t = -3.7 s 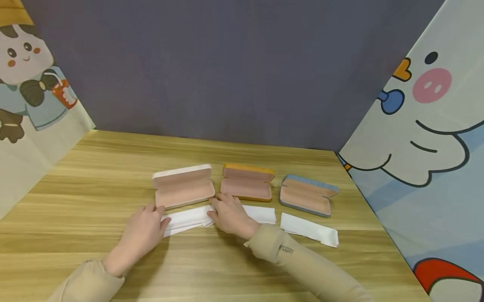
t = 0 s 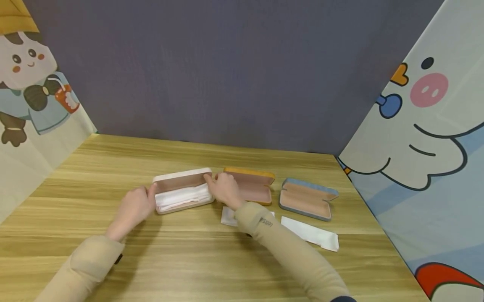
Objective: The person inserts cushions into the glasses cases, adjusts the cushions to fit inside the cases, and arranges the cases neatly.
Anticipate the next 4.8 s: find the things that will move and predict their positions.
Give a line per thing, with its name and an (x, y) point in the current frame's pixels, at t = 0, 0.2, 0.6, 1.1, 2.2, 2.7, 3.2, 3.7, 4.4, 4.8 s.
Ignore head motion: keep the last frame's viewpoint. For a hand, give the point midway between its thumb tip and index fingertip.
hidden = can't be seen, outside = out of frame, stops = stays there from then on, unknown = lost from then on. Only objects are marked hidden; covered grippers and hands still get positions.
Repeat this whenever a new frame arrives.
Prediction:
left hand: (152, 193) (153, 184) (156, 182) (155, 184) (157, 188) (158, 190) (158, 191) (159, 193) stops

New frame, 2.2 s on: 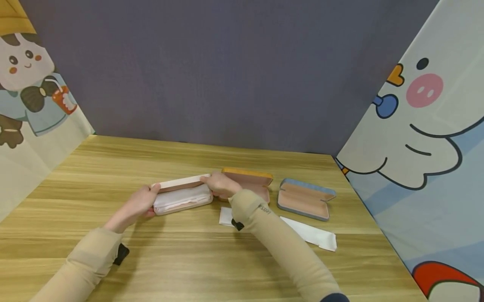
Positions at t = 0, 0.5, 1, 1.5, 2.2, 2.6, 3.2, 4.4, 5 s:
left hand: (155, 189) (155, 190) (156, 191) (157, 194) (157, 195) (157, 196) (158, 198) (159, 202) (158, 206)
right hand: (204, 182) (206, 184) (204, 185) (202, 185) (203, 188) (203, 186) (204, 188) (204, 199) (205, 199)

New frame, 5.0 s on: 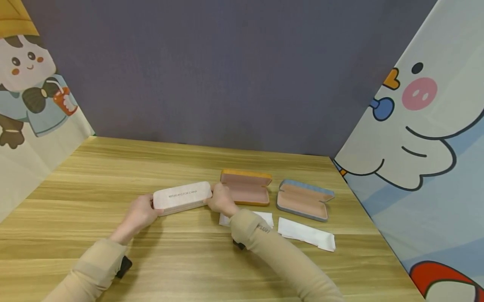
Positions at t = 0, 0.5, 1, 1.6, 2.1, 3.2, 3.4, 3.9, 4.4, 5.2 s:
folded white cloth cushion: (262, 218) (262, 218) (262, 218) (262, 218) (262, 218) (262, 218) (262, 218) (262, 218) (262, 218) (247, 218)
left hand: (158, 207) (158, 206) (160, 203) (184, 181) (211, 182) (236, 195) (236, 199) (232, 211) (229, 218) (227, 212)
right hand: (206, 200) (206, 200) (208, 194) (212, 179) (236, 183) (267, 203) (269, 209) (272, 222) (271, 224) (268, 225)

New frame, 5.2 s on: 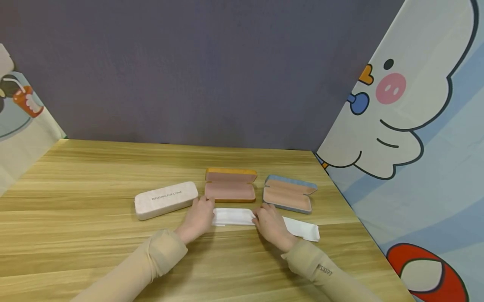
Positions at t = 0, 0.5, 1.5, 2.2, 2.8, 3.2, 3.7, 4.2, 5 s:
folded white cloth cushion: (234, 216) (233, 216) (234, 195) (232, 187) (232, 186) (231, 189) stops
left hand: (214, 211) (213, 212) (215, 192) (215, 183) (213, 182) (212, 183) stops
right hand: (255, 221) (258, 222) (259, 201) (255, 192) (254, 189) (253, 194) stops

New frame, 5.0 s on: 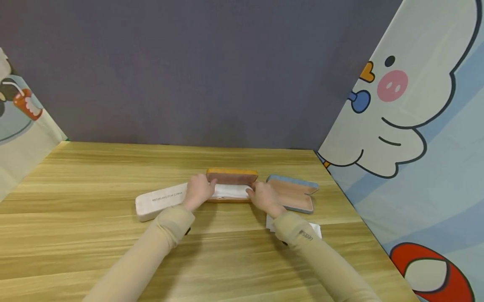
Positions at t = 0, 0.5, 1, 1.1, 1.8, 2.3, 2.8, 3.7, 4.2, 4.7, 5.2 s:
left hand: (213, 187) (216, 172) (214, 171) (214, 171) (214, 173) (216, 178) (215, 184) (212, 183) (208, 186) (209, 190) (209, 192)
right hand: (252, 196) (251, 191) (256, 175) (257, 173) (254, 176) (253, 180) (253, 184) (253, 187) (253, 190) stops

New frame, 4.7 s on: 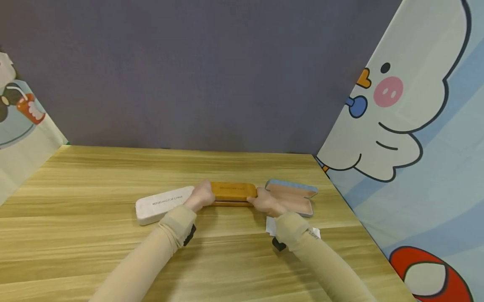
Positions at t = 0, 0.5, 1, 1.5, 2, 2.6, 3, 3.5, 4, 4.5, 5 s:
left hand: (209, 193) (209, 195) (210, 195) (213, 201) (222, 184) (252, 185) (271, 191) (287, 212) (284, 225) (275, 229) (273, 224)
right hand: (254, 195) (255, 196) (255, 196) (254, 197) (255, 193) (272, 194) (289, 199) (309, 210) (320, 223) (319, 231) (318, 237)

